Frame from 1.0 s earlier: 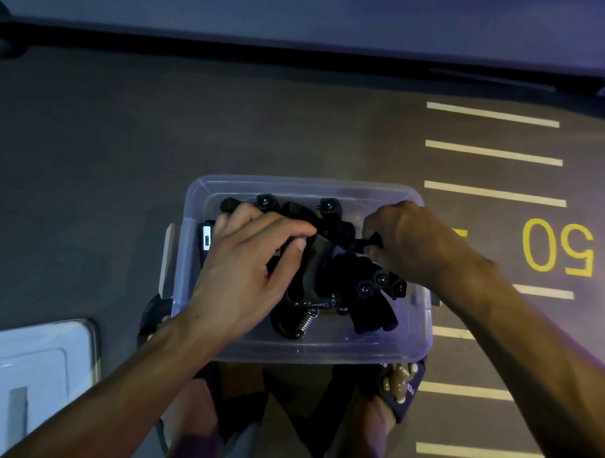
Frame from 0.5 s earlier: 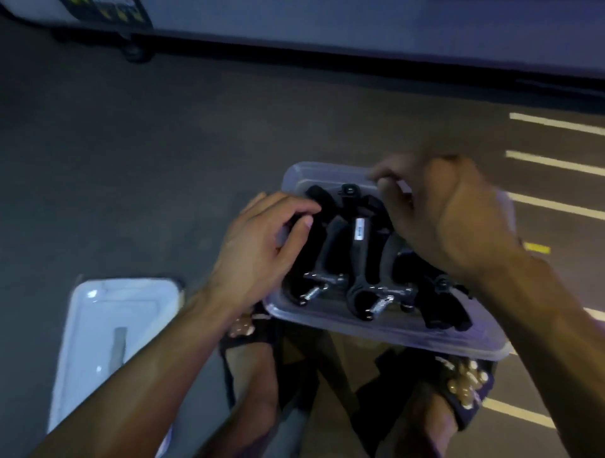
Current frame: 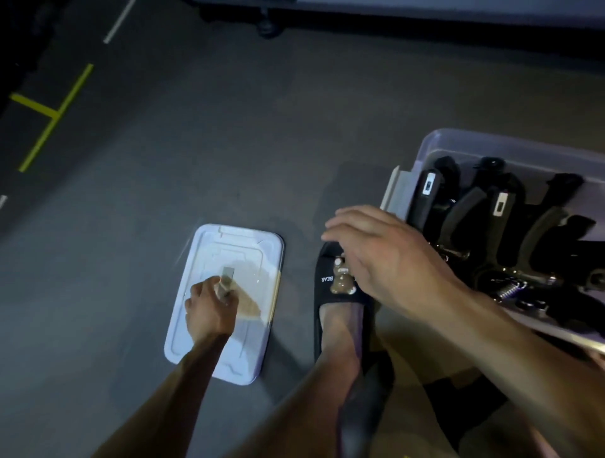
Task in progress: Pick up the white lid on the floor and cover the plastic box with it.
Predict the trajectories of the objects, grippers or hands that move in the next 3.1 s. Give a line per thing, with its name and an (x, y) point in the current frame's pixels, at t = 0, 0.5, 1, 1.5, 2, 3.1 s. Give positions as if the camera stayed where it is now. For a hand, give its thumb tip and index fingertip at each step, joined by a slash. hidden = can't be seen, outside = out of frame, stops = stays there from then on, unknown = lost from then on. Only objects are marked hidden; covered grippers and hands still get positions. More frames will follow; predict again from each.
white plastic lid: (225, 300) (218, 282) (549, 215) (555, 229) (565, 231) (563, 191)
left hand: (233, 295)/(223, 286) (227, 281)/(218, 263) (522, 225)/(554, 199) (523, 231)/(554, 216) (532, 221)/(547, 212) (441, 133)/(419, 156)
right hand: (351, 253)/(329, 241) (393, 212)/(372, 201) outside outside outside outside

